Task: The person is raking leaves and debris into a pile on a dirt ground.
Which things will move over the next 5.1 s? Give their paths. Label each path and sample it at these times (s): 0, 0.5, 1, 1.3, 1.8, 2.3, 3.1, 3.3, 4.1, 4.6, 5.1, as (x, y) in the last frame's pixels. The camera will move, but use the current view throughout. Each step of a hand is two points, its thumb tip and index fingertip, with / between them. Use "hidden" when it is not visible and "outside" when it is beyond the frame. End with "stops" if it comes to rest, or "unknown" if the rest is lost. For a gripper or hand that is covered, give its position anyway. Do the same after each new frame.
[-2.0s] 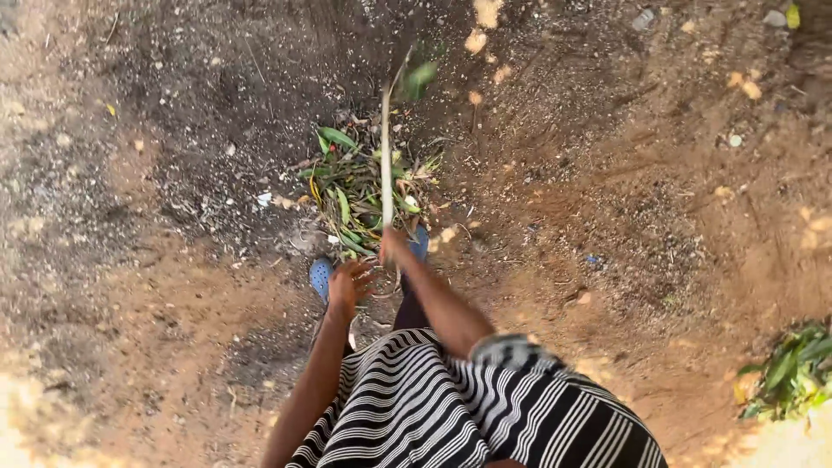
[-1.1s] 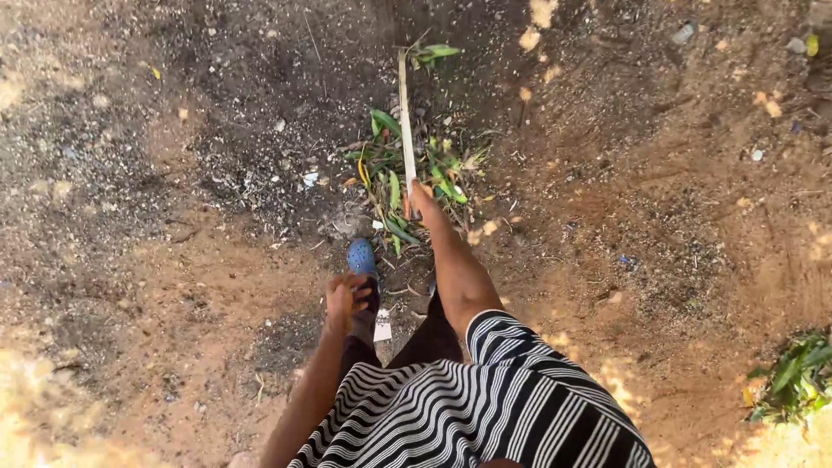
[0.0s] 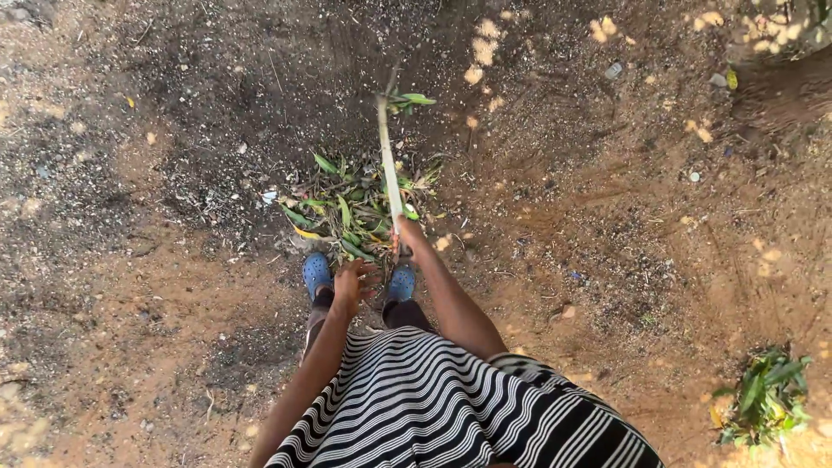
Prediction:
wooden-handled rake: (390, 169) (387, 230) (453, 169) (427, 191) (358, 226) (337, 214) (370, 144) (380, 178) (368, 213) (359, 228) (380, 256)
small bunch of green leaves: (410, 101) (423, 183) (493, 125) (476, 150) (398, 160) (356, 117) (357, 25) outside (383, 135) (369, 141) (345, 114)
left hand: (358, 259)/(366, 258) (352, 253)/(364, 252) (343, 272)/(348, 271) (328, 282)/(332, 282) (327, 241)/(334, 240) (351, 200)/(357, 213) (418, 238)/(413, 254) (370, 214)/(389, 209) (333, 185)/(347, 192) (358, 171)/(351, 141) (335, 133)/(330, 133)
right hand: (397, 213)/(389, 231) (386, 274)/(376, 289) (447, 201)/(435, 212) (409, 233)/(394, 243) (358, 269)/(343, 288) (331, 287)/(336, 307) (363, 187)/(369, 187) (397, 231)/(391, 244) (364, 249)/(382, 264) (362, 256)/(378, 272) (367, 256)/(381, 262)

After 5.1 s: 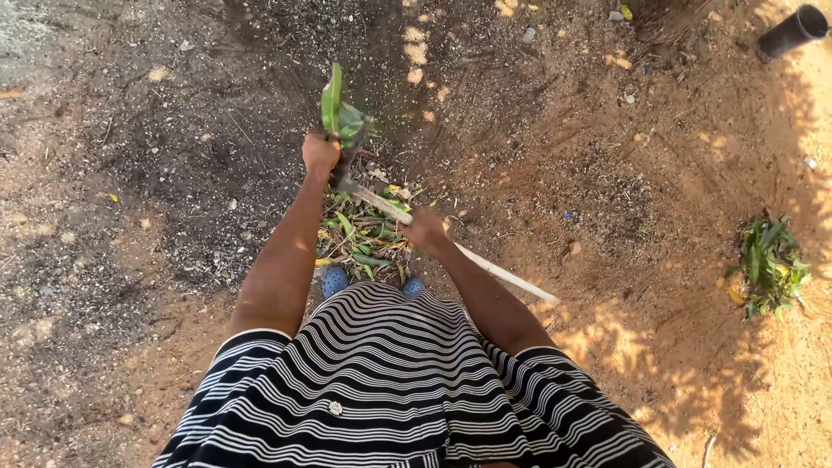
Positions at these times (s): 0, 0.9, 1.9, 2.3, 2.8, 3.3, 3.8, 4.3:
wooden-handled rake: (410, 221) (394, 220) (392, 175) (371, 182) (378, 172) (381, 203) (382, 167) (366, 136)
small bunch of green leaves: (341, 113) (378, 137) hidden hidden hidden hidden hidden hidden
left hand: (337, 131)/(332, 135) (369, 124)/(373, 134) (405, 238)/(406, 227) (383, 176)/(384, 179) (407, 183)/(411, 194) (377, 181)/(385, 180) (389, 187)/(391, 197) (341, 207)/(345, 207)
right hand: (399, 223)/(412, 226) (405, 240)/(416, 241) (377, 180)/(390, 188) (390, 200)/(391, 209) (414, 225)/(417, 237) (391, 234)/(394, 231) (390, 204)/(390, 215) (374, 157)/(366, 167)

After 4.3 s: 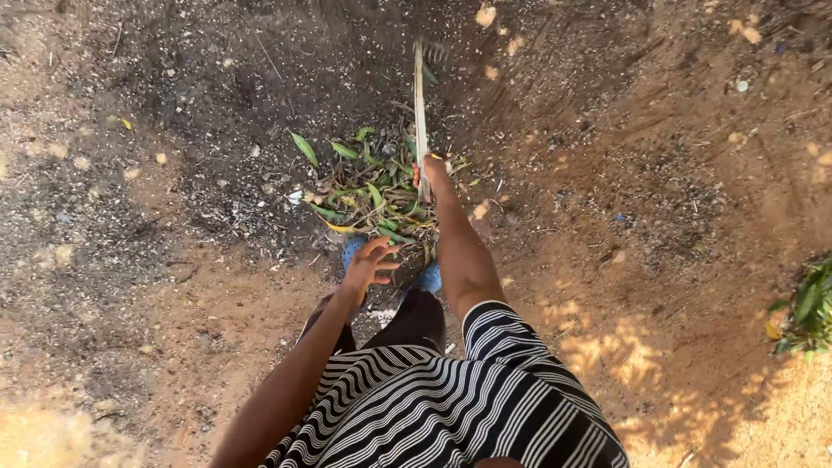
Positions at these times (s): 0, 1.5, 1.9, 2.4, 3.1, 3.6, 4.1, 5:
wooden-handled rake: (421, 124) (377, 261) (395, 180) (391, 205) (404, 263) (400, 272) (411, 292) (508, 333)
left hand: (382, 244)/(387, 236) (366, 266)/(369, 259) (351, 265)/(355, 261) (336, 279)/(341, 275) (413, 254)/(418, 268) (422, 259)/(413, 271) (432, 273)/(420, 278) (508, 313)/(507, 321)
right hand: (426, 151)/(414, 163) (395, 298)/(399, 314) (409, 217)/(404, 234) (396, 238)/(390, 252) (407, 325)/(403, 338) (406, 312)/(401, 321) (432, 336)/(413, 345) (549, 369)/(539, 377)

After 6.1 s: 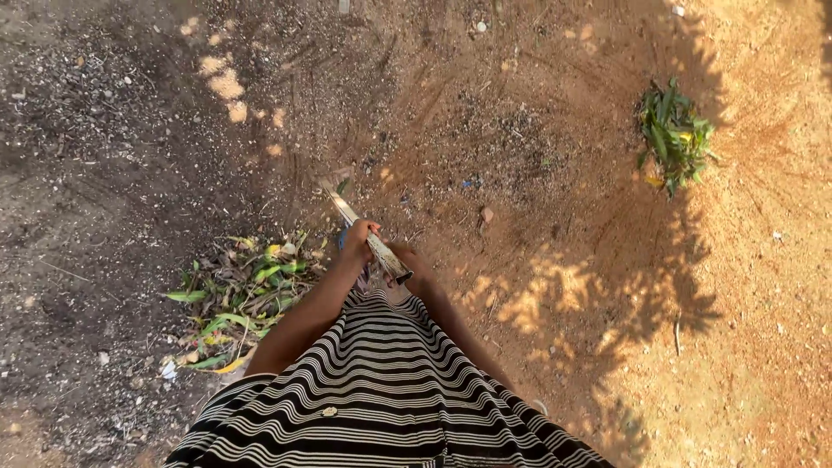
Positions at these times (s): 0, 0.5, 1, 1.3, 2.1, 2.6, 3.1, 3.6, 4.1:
wooden-handled rake: (364, 234) (345, 125) (306, 26) outside outside outside outside outside outside
left hand: (377, 223)/(372, 229) (356, 138)/(362, 142) (315, 35)/(323, 37) outside outside outside outside outside outside
right hand: (383, 273)/(384, 244) (358, 138)/(348, 127) (308, 12)/(310, 26) outside outside outside outside outside outside

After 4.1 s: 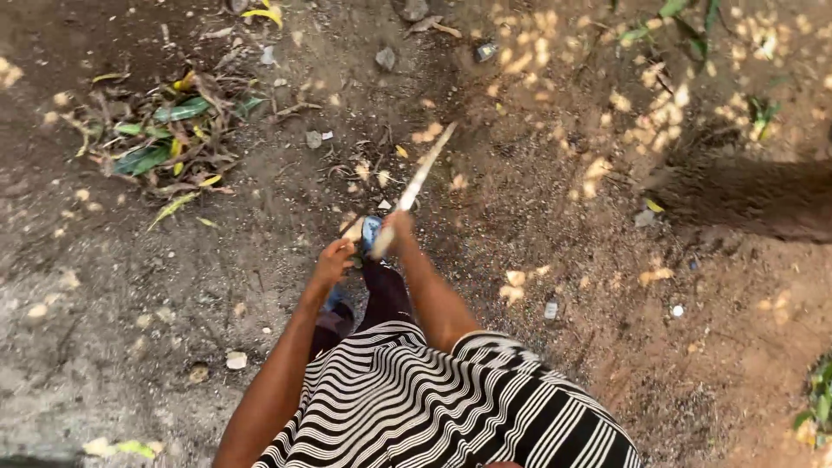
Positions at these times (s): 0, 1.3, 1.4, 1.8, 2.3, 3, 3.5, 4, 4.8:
wooden-handled rake: (415, 189) (265, 256) (243, 245) (310, 212) (357, 202) (295, 156) (231, 181) (221, 122) (52, 128)
left hand: (354, 244)/(357, 235) (234, 270)/(244, 276) (230, 263)/(234, 278) (225, 242)/(238, 244) (236, 235)/(246, 234) (175, 222)/(191, 222) (167, 222)/(184, 224) (144, 184)/(162, 191) (30, 145)/(51, 149)
right hand: (397, 207)/(391, 214) (266, 256)/(253, 268) (244, 261)/(230, 275) (305, 230)/(287, 234) (345, 219)/(327, 221) (290, 180)/(274, 192) (233, 196)/(220, 207) (226, 159)/(210, 173) (72, 168)/(54, 182)

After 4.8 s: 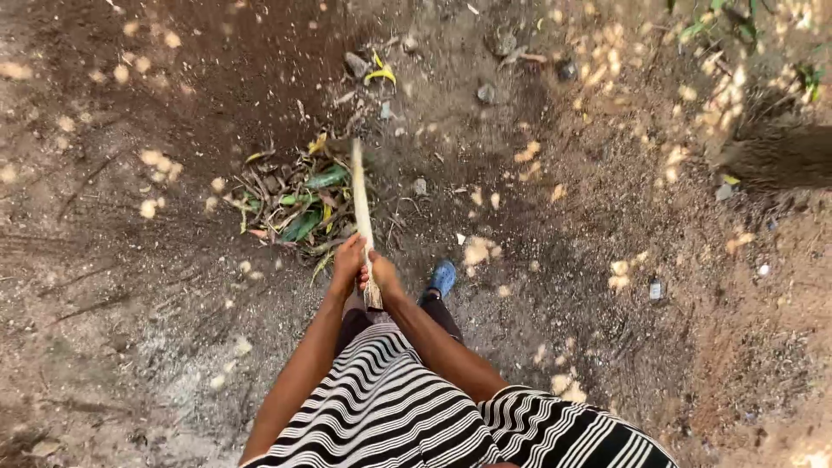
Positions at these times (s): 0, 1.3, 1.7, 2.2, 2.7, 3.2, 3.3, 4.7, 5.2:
wooden-handled rake: (363, 218) (320, 200) (329, 192) (295, 190) (302, 198) (337, 226) (355, 208) (351, 246) (291, 305)
left hand: (364, 237)/(367, 236) (337, 250)/(344, 253) (327, 281)/(333, 276) (313, 281)/(325, 279) (318, 294)/(328, 291) (336, 291)/(349, 292) (340, 302)/(351, 298) (273, 377)/(298, 357) (240, 347)/(262, 343)
right hand: (371, 248)/(365, 263) (344, 251)/(342, 272) (352, 239)/(345, 253) (321, 240)/(321, 255) (330, 243)/(327, 256) (358, 263)/(354, 281) (368, 243)/(364, 258) (359, 274)/(352, 289) (293, 342)/(281, 355)

